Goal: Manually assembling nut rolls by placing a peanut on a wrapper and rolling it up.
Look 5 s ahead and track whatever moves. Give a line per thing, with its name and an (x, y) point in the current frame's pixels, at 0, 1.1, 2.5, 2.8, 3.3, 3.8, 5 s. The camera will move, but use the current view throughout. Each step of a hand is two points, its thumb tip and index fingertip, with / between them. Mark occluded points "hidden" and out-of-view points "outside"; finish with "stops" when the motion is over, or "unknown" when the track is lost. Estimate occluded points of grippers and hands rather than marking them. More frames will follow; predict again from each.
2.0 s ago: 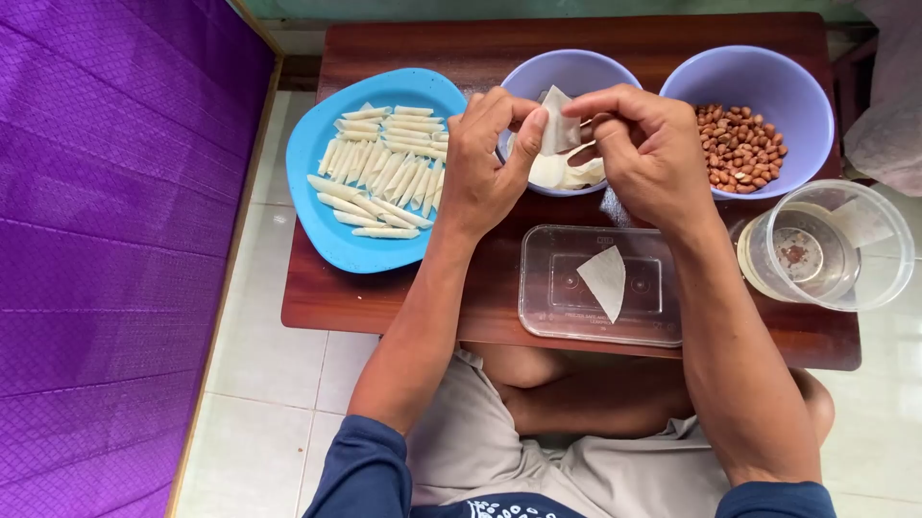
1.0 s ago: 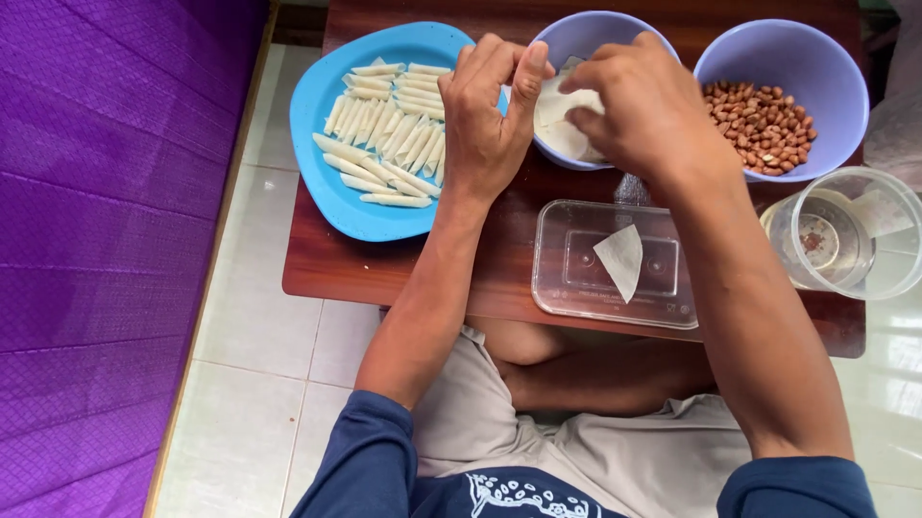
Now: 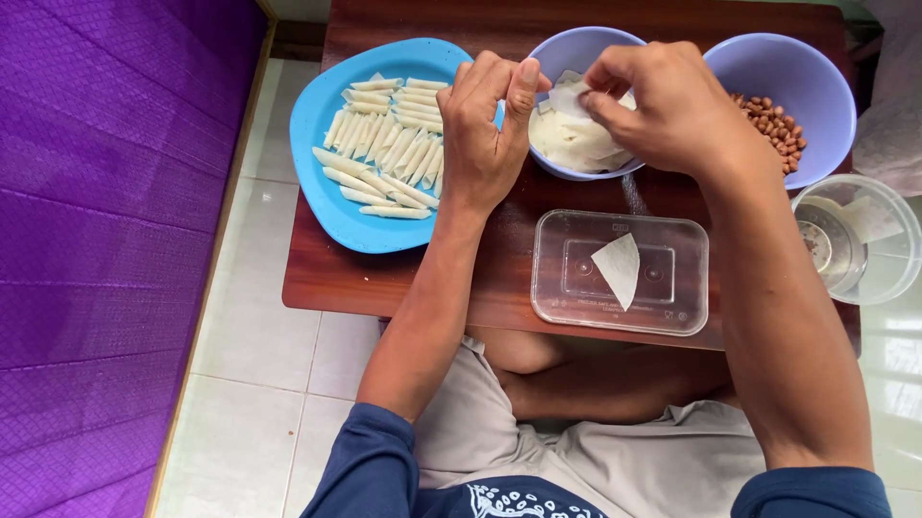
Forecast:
left hand: (539, 70)/(545, 92) (591, 117)/(585, 120) (705, 136)/(741, 124) (690, 151)/(703, 135) (687, 158)/(698, 150) (683, 157)/(698, 148) (647, 253)/(670, 244)
right hand: (595, 102)/(594, 86) (657, 167)/(648, 152) (816, 151)/(810, 126) (712, 161)/(710, 116) (791, 130)/(774, 115) (778, 133)/(767, 119) (721, 276)/(710, 250)

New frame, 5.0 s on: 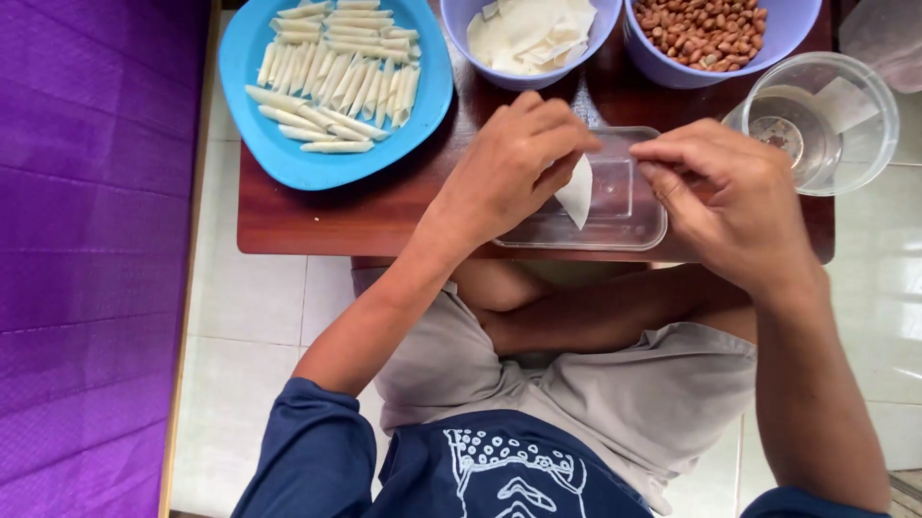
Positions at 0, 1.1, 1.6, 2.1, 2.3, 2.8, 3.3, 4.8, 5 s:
white triangular wrapper: (576, 191) (560, 170) (557, 166) (554, 165) (554, 166) (556, 163) (554, 157) (561, 168) (557, 167)
reddish-brown peanut: hidden (608, 171) (582, 184) (557, 197) (547, 202) hidden hidden hidden hidden
left hand: (573, 163)/(592, 149) (546, 187)/(539, 178) (540, 202)/(539, 193) (540, 199)/(537, 197) (539, 199)/(536, 198) (538, 193)/(538, 191) (545, 191)/(536, 190) (542, 201)/(542, 201) (543, 198)/(542, 197)
right hand: (652, 178)/(637, 150) (612, 182)/(612, 162) (565, 206)/(555, 193) (553, 198)/(549, 197) (550, 204)/(551, 189) (553, 195)/(551, 192) (551, 186)/(552, 185) (557, 197)/(561, 198) (556, 201)/(552, 200)

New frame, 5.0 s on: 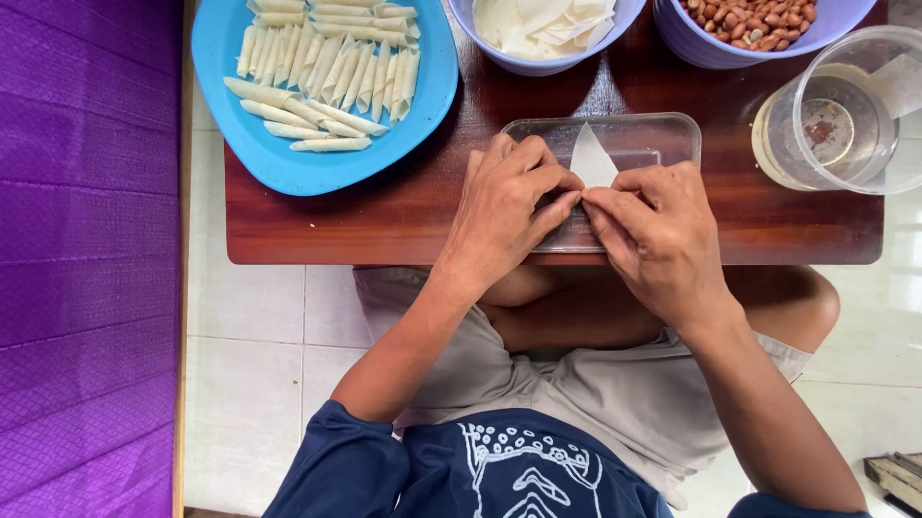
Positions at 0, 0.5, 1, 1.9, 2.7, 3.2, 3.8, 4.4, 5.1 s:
white triangular wrapper: (591, 160) (592, 156) (593, 154) (583, 158) (579, 160) (579, 170) (582, 167) (575, 172) (594, 150)
left hand: (577, 195)/(575, 194) (582, 193)/(583, 188) (587, 190)/(583, 181) (578, 187)/(580, 167) (576, 181)/(568, 176) (577, 187)/(573, 169) (574, 184)/(570, 177) (560, 172)/(561, 155) (560, 162)/(564, 147)
right hand: (592, 198)/(586, 198) (596, 186)/(592, 187) (596, 182)/(596, 183) (601, 180)/(593, 172) (600, 175)/(593, 171) (590, 171)/(598, 169) (599, 177)/(590, 168) (593, 173)/(586, 165) (603, 164)/(600, 153)

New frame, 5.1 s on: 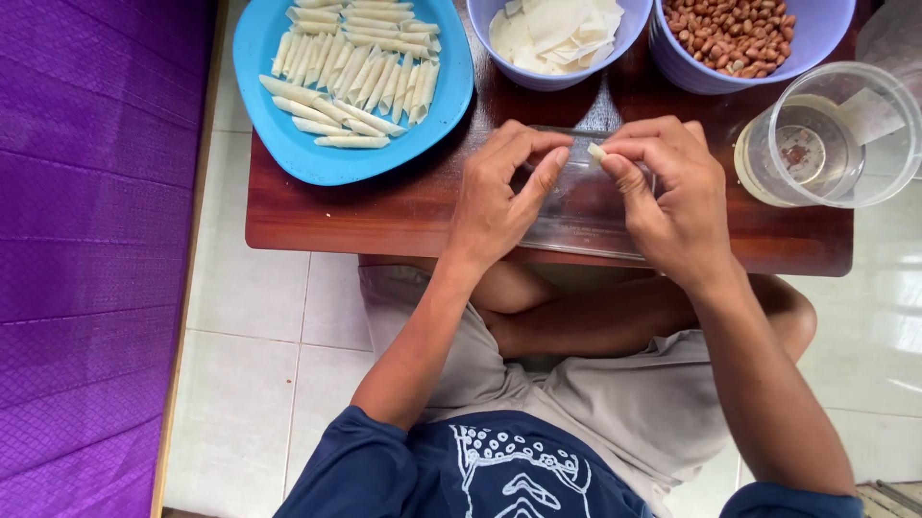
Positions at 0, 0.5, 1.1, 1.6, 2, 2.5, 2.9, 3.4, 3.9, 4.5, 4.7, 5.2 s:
white triangular wrapper: (596, 151) (599, 152) (598, 170) (587, 166) (587, 190) (600, 184) (591, 183) (616, 171) (614, 169) (596, 202) (591, 213) (577, 240)
left hand: (566, 159)/(569, 146) (600, 173)/(594, 174) (597, 186)/(600, 160) (598, 177)/(591, 163) (604, 213)/(594, 146) (603, 198)/(611, 175) (600, 197)/(606, 170) (605, 190)/(614, 177) (581, 203)/(591, 186) (549, 194)/(573, 177) (515, 207)/(567, 202) (554, 218)/(578, 201)
right hand: (604, 164)/(602, 154) (610, 155)/(594, 160) (606, 173)/(598, 205) (605, 179)/(595, 160) (608, 192)/(583, 193) (606, 188)/(594, 201) (597, 196)/(591, 197) (610, 174)/(591, 165) (617, 184)/(606, 170) (554, 209)/(563, 196) (522, 228)/(534, 221) (551, 227)/(549, 215)

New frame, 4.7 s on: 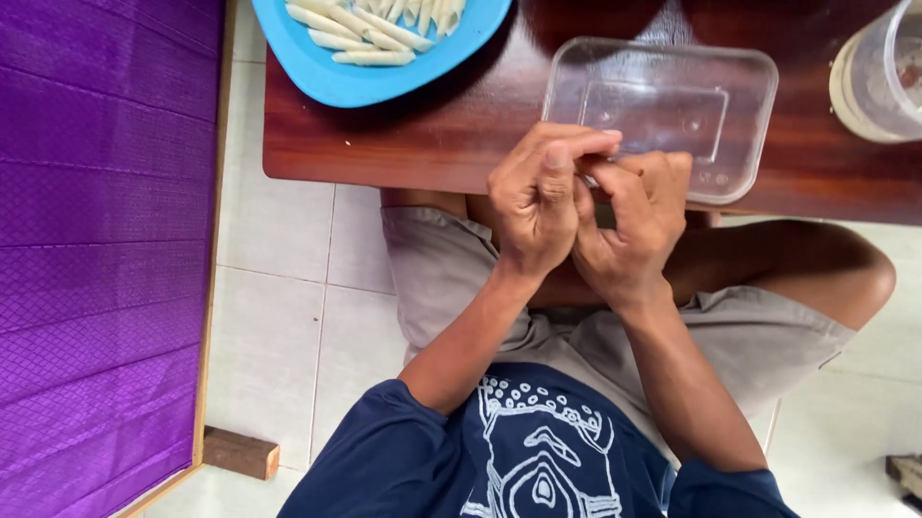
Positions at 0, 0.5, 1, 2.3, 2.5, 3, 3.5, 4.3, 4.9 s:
white triangular wrapper: (646, 154) (626, 185) hidden (454, 32) (437, 20) (435, 27) (433, 24) hidden hidden
left hand: (560, 144)/(619, 140) (603, 157)/(632, 138) (632, 118)/(641, 101) (380, 73)/(390, 65) (391, 36)/(389, 17) (420, 39)/(424, 27) (417, 36)/(421, 24) (424, 34)/(426, 7) (576, 14)/outside
right hand: (563, 170)/(578, 163) (598, 169)/(596, 155) (627, 128)/(627, 116) (464, 44)/(457, 26) (453, 24)/(453, 22) (451, 20)/(464, 31) (451, 20)/(460, 23) (476, 33)/(461, 19) (711, 9)/outside

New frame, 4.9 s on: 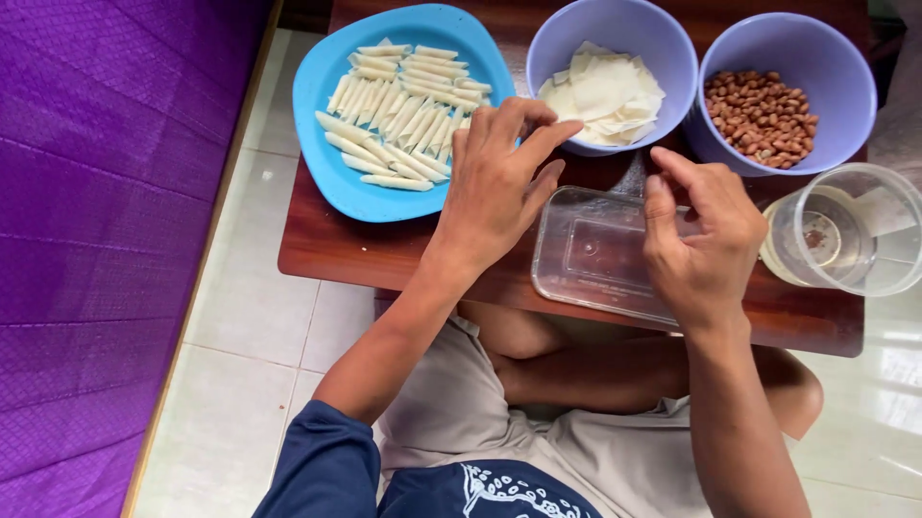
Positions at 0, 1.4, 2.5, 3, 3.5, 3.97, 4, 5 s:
white wrapper with ragged edge: hidden (646, 174) (616, 240) (615, 240) (610, 233) (610, 248) (610, 248) (621, 273)
left hand: (553, 169)/(578, 126) (626, 175)/(633, 170) (593, 242)/(595, 232) (591, 228)/(590, 215) (588, 230)/(590, 215) (587, 234)/(592, 225) (588, 237)/(592, 227) (576, 265)/(607, 248)
right hand: (653, 184)/(656, 150) (644, 213)/(646, 191) (639, 250)/(611, 252) (636, 263)/(620, 244) (614, 254)/(617, 241) (640, 246)/(639, 243) (642, 247)/(641, 243) (658, 282)/(639, 272)

